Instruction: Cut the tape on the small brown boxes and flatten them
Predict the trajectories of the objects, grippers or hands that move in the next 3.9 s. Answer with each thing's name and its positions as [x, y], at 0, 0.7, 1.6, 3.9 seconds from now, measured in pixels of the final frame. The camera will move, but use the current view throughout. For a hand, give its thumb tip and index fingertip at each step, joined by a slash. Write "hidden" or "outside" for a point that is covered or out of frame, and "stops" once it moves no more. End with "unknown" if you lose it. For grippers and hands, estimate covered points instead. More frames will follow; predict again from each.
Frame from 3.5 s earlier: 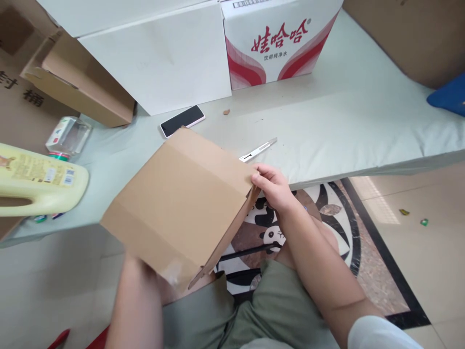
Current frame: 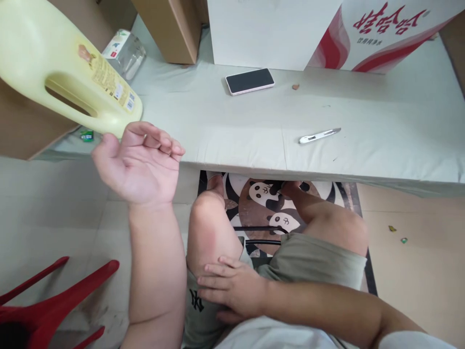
small brown cardboard box: [171, 29] [171, 29] [164, 11] [276, 148]
left hand: [97, 109]/[153, 137] [233, 107]/[245, 117] [152, 76]/[173, 83] [266, 95]/[272, 92]
right hand: [214, 322]/[197, 295] [281, 183]/[289, 215] outside/[162, 7] unknown

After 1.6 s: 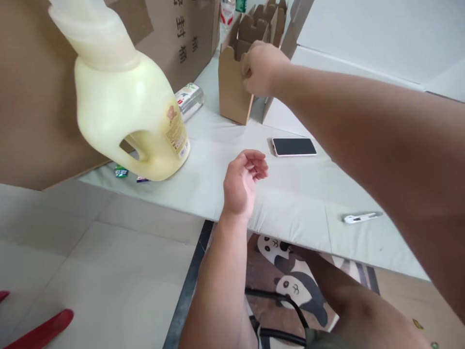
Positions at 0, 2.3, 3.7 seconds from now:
small brown cardboard box: [237, 80] [315, 216] [313, 183]
left hand: [244, 151]/[262, 160] [347, 185]/[355, 184] [324, 172]/[310, 182]

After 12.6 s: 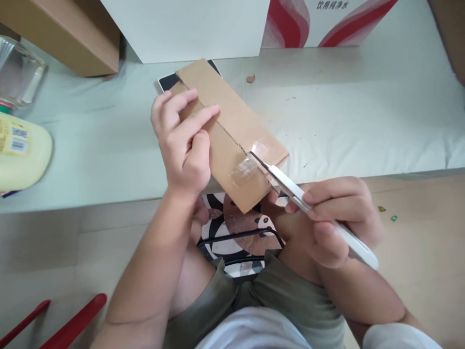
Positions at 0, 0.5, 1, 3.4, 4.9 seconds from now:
small brown cardboard box: [227, 134] [227, 135] hidden [200, 140] outside
white utility knife: hidden [292, 219] hidden hidden [282, 154]

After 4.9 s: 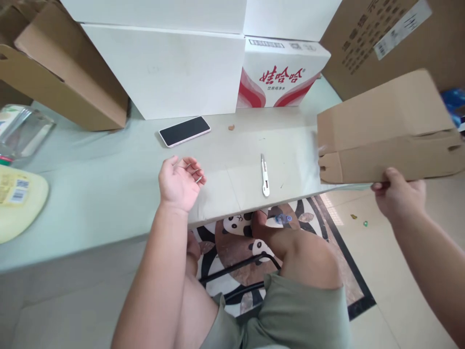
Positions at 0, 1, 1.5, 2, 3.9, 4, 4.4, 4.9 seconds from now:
small brown cardboard box: [389, 133] [300, 102] [300, 102] [300, 102] [216, 183] [218, 185] [221, 186] [319, 93]
small brown cardboard box: [69, 73] [69, 73] [69, 73] [115, 123] [216, 183] [216, 184] [220, 185] [219, 142]
left hand: [177, 155]/[187, 162] [115, 168]/[130, 177] [82, 174]/[91, 181] [38, 194]/[41, 200] [169, 155]/[154, 147] [174, 155]/[166, 149] [169, 157]/[175, 154] unknown
right hand: [378, 162]/[396, 162] [255, 150]/[257, 143] [50, 109]/[41, 101] [127, 143]/[123, 153] unknown

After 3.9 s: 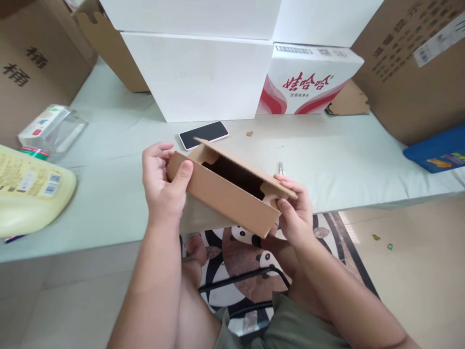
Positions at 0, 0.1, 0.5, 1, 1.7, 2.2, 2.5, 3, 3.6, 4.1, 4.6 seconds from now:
small brown cardboard box: [231, 189] [232, 191] [235, 192] [352, 101] stops
small brown cardboard box: [231, 189] [232, 191] [235, 192] [238, 148] [261, 173] [248, 175] [245, 176] [243, 176] [244, 173] [251, 173] [250, 173]
white utility knife: [281, 171] [281, 171] [281, 171] [281, 171] [281, 171] [281, 171] [281, 171] [281, 171] [283, 179] [343, 173] [343, 225]
left hand: [192, 161]/[177, 151] [196, 161]/[188, 153] [189, 162]/[196, 159] unknown

